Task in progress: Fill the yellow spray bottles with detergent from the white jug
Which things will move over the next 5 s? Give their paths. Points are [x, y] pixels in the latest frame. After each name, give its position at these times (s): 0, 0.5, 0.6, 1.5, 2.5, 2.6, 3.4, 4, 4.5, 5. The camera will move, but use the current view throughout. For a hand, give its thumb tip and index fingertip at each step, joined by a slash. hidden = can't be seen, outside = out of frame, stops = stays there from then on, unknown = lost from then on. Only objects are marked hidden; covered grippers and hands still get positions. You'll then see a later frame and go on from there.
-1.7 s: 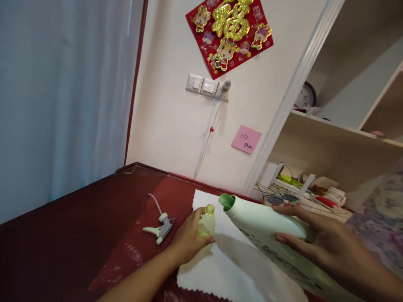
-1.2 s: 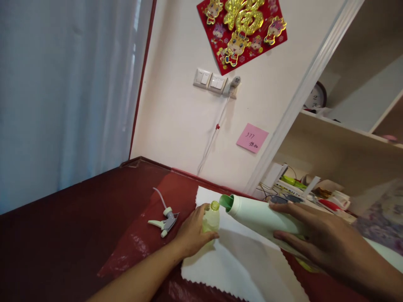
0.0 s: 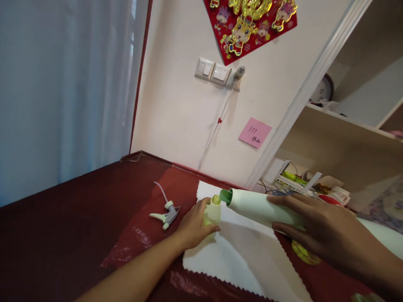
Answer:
white detergent jug: [301, 221] [303, 220] [303, 220] [306, 218] [308, 218] [308, 218] [310, 218] stops

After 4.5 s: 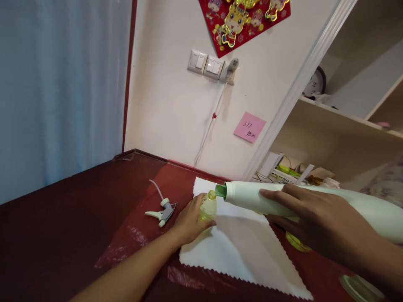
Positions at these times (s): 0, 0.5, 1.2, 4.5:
white detergent jug: [303, 207] [304, 208] [292, 218] [254, 190]
left hand: [212, 222]/[208, 196] [213, 222]/[209, 195] [212, 222]/[208, 196] [160, 216]/[169, 212]
right hand: [276, 211]/[264, 195] [276, 209]/[266, 197] [268, 213]/[264, 196] [242, 185]/[233, 186]

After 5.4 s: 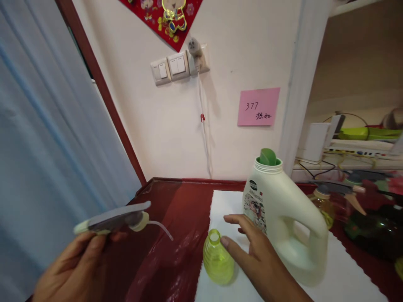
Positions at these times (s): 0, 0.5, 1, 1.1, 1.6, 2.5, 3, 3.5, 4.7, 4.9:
gray and pale green spray head: hidden hidden hidden [201, 225] [204, 223] [207, 224] [205, 219] [205, 223] [209, 221] [210, 222]
right hand: [225, 239]/[223, 221] [220, 268]/[211, 233] [220, 267]/[211, 233] [220, 267]/[212, 233] [222, 257]/[222, 208] [217, 228]/[209, 225] [216, 226]/[209, 224] [216, 229]/[209, 226] [219, 225]/[214, 227] [220, 226]/[214, 229]

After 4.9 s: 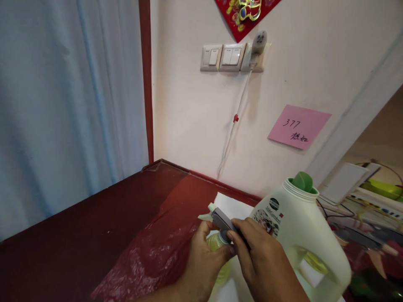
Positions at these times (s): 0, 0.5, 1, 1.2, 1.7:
left hand: [242, 246]/[225, 230] [231, 242]/[235, 232] [233, 245]/[230, 225] [230, 239]/[236, 231] [233, 246]/[234, 227]

